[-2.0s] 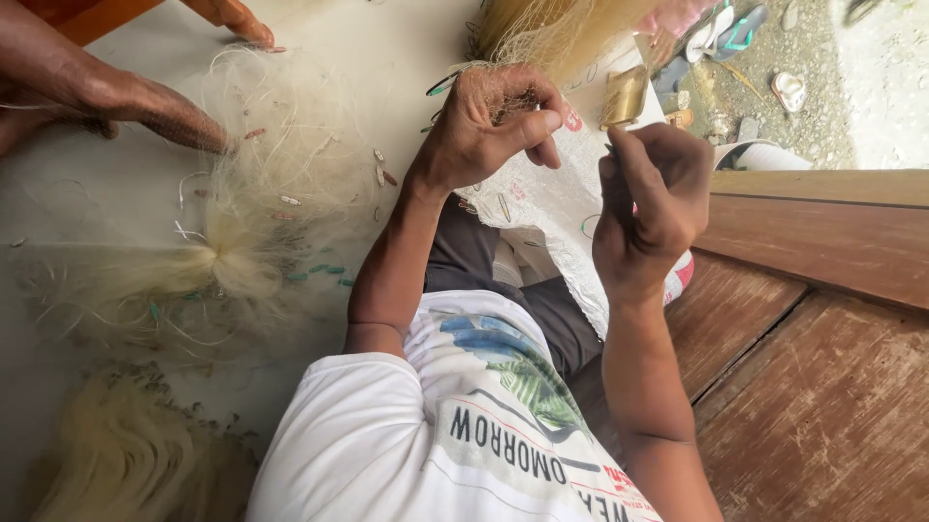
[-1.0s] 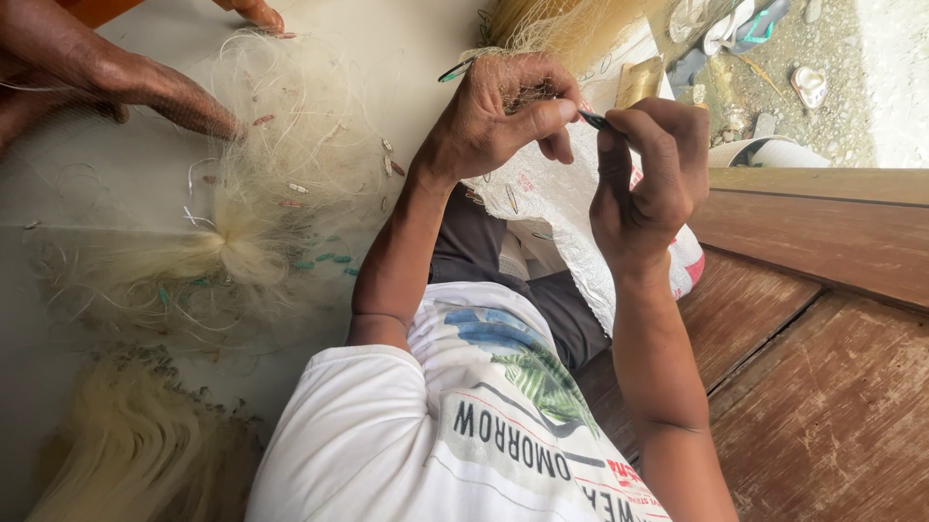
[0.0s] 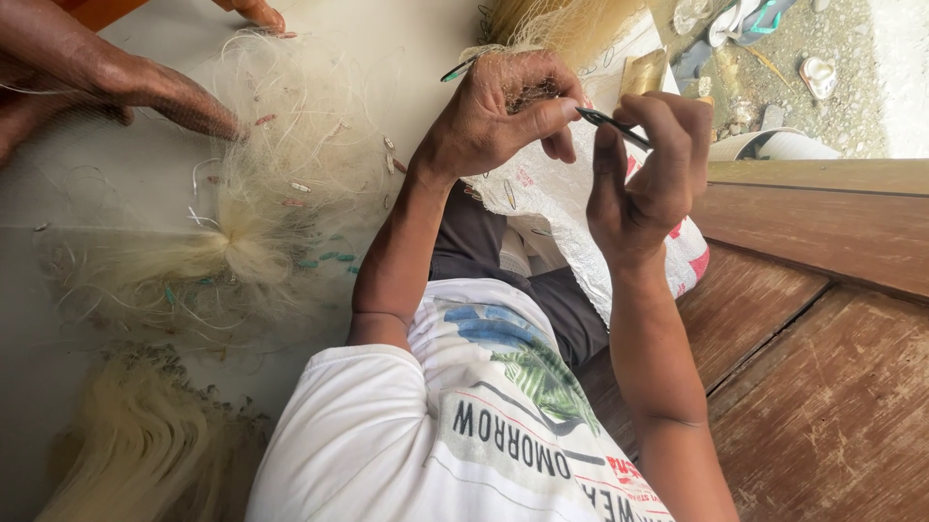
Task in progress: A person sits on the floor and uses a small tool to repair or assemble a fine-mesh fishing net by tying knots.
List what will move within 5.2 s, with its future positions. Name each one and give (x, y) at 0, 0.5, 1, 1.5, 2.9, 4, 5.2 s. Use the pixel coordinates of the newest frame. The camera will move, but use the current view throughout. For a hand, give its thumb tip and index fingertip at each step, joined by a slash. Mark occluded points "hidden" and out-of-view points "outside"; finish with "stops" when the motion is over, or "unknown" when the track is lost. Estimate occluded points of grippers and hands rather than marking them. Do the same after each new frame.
black netting needle: (615, 126) (559, 147) (640, 197) (539, 206) (670, 177) (620, 115) (597, 120)
right hand: (606, 118)/(622, 99) (519, 180)/(522, 165) (658, 208)/(666, 190) (540, 213)/(544, 200) (703, 182)/(699, 154) (589, 106)/(595, 105) (589, 123)/(597, 106)

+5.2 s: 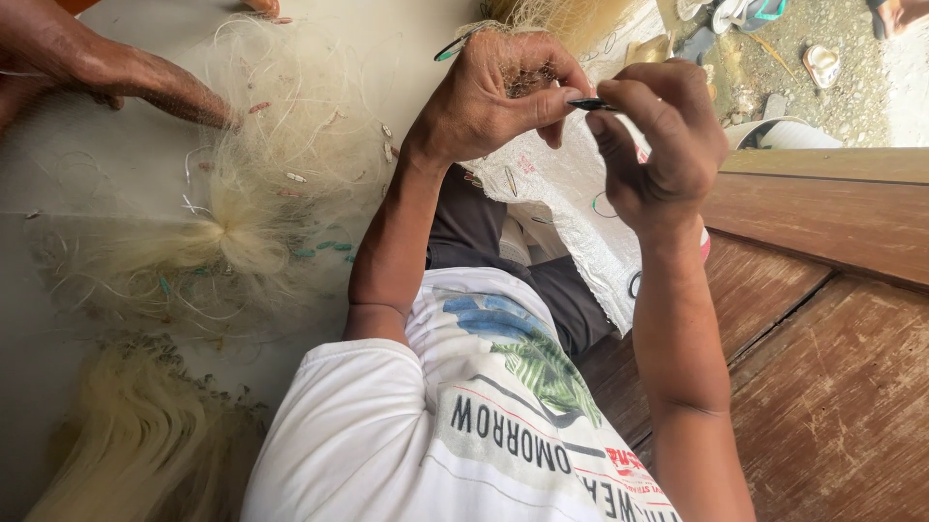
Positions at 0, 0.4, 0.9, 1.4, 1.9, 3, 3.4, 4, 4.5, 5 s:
black netting needle: (598, 104) (562, 145) hidden hidden hidden (683, 245) (636, 226) (654, 217) (611, 223) (585, 231)
golden fine-mesh fishing net: (537, 22) (534, 22) (536, 16) (535, 20) (533, 18) (516, 34) (529, 27) (535, 11) (541, 18) (549, 22)
left hand: (578, 105)/(583, 100) (570, 100)/(577, 97) (570, 89)/(576, 88) (555, 113)/(554, 105) (554, 103)/(556, 95) (561, 121)/(569, 118) (576, 121)/(581, 108) (560, 60)/(569, 57) (564, 104)/(585, 76) (579, 123)/(583, 122)
right hand: (589, 108)/(598, 90) (519, 188)/(533, 183) (601, 201)/(601, 183) (543, 174)/(544, 170) (569, 161)/(574, 143) (639, 212)/(630, 207) (586, 201)/(580, 194) (608, 186)/(600, 180) (563, 199)/(558, 188) (550, 204)/(538, 199)

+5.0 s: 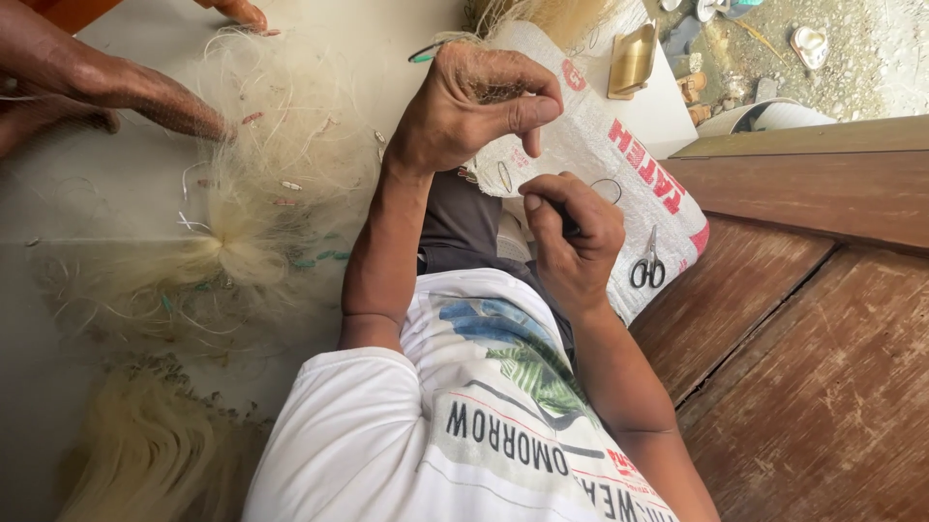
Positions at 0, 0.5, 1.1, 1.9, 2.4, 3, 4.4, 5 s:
black netting needle: (568, 223) (562, 242) (620, 203) (585, 87) (508, 23) (524, 58) (511, 49) (509, 46)
black-handled scissors: (649, 264) (649, 264) (649, 264) (649, 264) (649, 264) (651, 265) (647, 114) (615, 104)
golden fine-mesh fishing net: (514, 19) (517, 31) (529, 1) outside outside outside outside outside
left hand: (551, 116)/(555, 115) (554, 121)/(558, 124) (536, 93)/(553, 88) (527, 142)/(563, 77) (531, 84)/(560, 72) (531, 115)/(568, 109) (517, 114)/(564, 102) (510, 111)/(560, 97)
right hand: (532, 199)/(519, 194) (537, 214)/(522, 204) (640, 207)/(645, 153) (598, 69)/(632, 12) (736, 140)/(748, 128) (644, 274)/(655, 264) (650, 94)/(639, 99) (608, 89)/(598, 89)

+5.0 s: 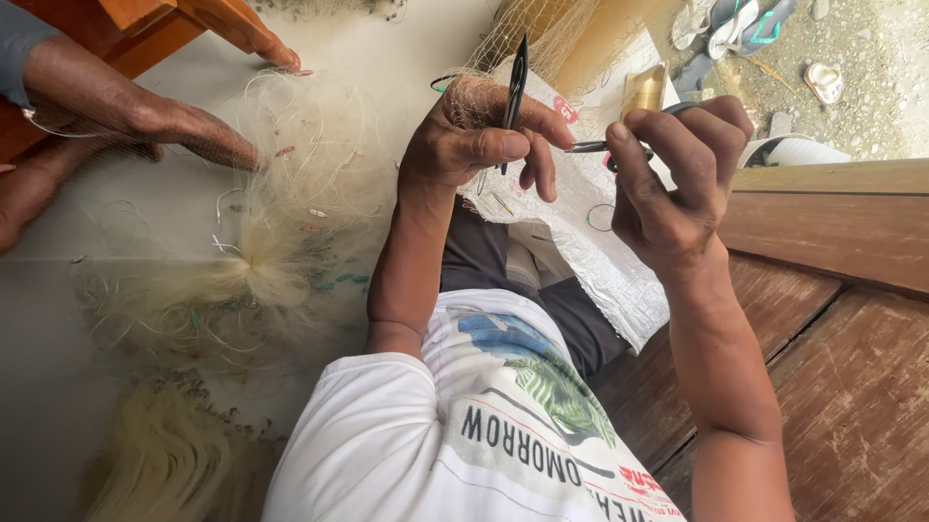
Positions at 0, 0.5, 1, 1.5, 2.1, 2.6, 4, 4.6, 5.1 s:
black netting needle: (515, 99) (516, 97) (512, 97) (511, 98) (511, 85) (490, 61) (736, 201) (542, 152) (538, 235)
black-handled scissors: (613, 146) (615, 147) (609, 144) (605, 142) (640, 165) (648, 284) (650, 293) stops
golden fine-mesh fishing net: (540, 36) (542, 38) (543, 41) (543, 42) (544, 39) (566, 21) (568, 20) (573, 19) (569, 8)
left hand: (516, 154)/(561, 141) (517, 152)/(564, 141) (517, 153)/(561, 139) (516, 153)/(558, 139) (517, 137)/(559, 128) (513, 93)/(550, 72) (488, 80)/(534, 63) (451, 71)/(502, 87) (455, 74)/(481, 105)
right hand: (607, 133)/(596, 134) (606, 135)/(598, 135) (604, 129)/(593, 132) (605, 127)/(590, 129) (646, 151)/(649, 145) (648, 296)/(653, 276) (741, 183)/(735, 183) (559, 155)/(545, 155) (504, 233)/(503, 239)

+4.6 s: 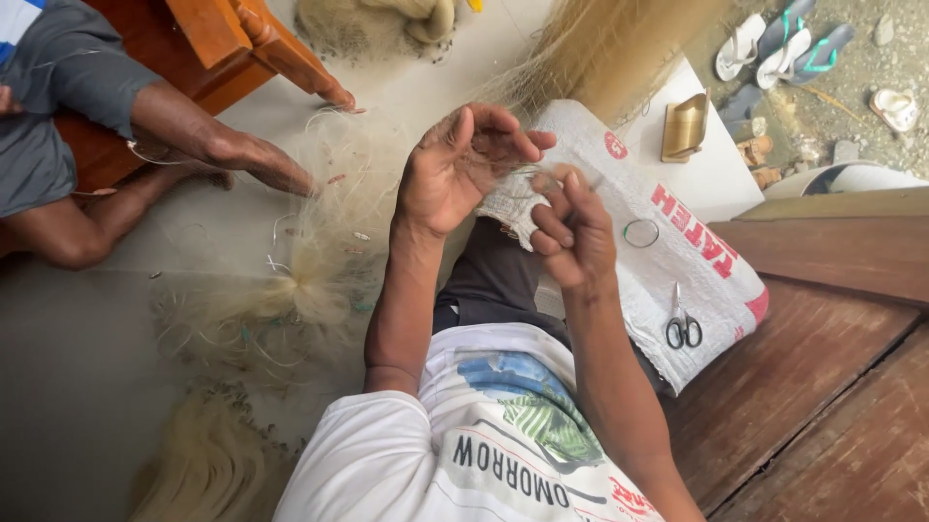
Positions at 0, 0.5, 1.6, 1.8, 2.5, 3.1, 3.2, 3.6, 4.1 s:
black netting needle: (559, 180) (557, 259) (584, 202) (579, 244) (579, 237) (577, 233) (595, 243) hidden hidden
golden fine-mesh fishing net: (572, 61) (573, 50) (583, 65) (578, 68) (559, 64) (554, 71) stops
left hand: (462, 112)/(509, 124) (469, 113)/(494, 139) (531, 153)/(491, 149) (504, 134)/(471, 140) (523, 154)/(488, 151) (520, 157)/(482, 151) (522, 157)/(483, 150) (516, 144)/(474, 146) (523, 163)/(477, 155)
right hand: (576, 182)/(562, 183) (523, 257)/(523, 263) (553, 189)/(551, 152) (552, 221)/(550, 199) (549, 216)/(555, 185) (544, 212)/(555, 171) (555, 218)/(573, 176) (674, 282)/(682, 269) (670, 326)/(686, 317)

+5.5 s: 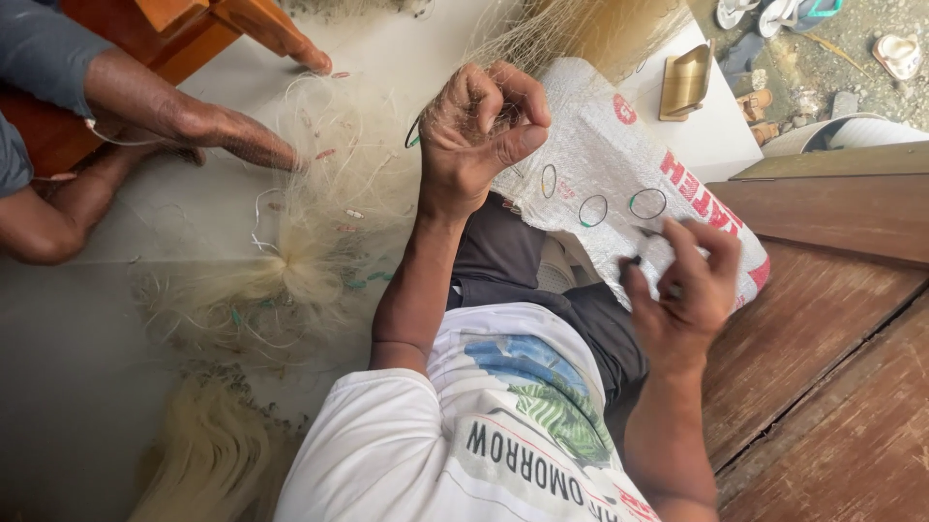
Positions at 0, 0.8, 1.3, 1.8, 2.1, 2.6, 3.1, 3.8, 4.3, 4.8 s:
black netting needle: hidden hidden hidden hidden hidden hidden hidden (656, 138) (579, 163) hidden
black-handled scissors: (649, 258) (581, 146) (581, 146) (711, 216) (697, 286) (674, 292) (687, 295) (687, 295) (687, 295) hidden
left hand: (540, 137)/(483, 130) (537, 138)/(478, 126) (539, 139)/(477, 122) (519, 106)/(479, 106) (519, 108)/(472, 105) (545, 129)/(495, 113) (536, 128)/(482, 118) (537, 144)/(490, 131) (533, 137)/(493, 126) (525, 143)/(497, 125)
right hand: (626, 257)/(664, 218) (574, 156)/(586, 122) (574, 158)/(583, 123) (685, 222)/(716, 191) (689, 293)/(708, 278) (684, 303)/(707, 273) (491, 217)/(449, 162) (711, 123)/(640, 109) (608, 162)/(589, 151) (491, 185)/(469, 141)

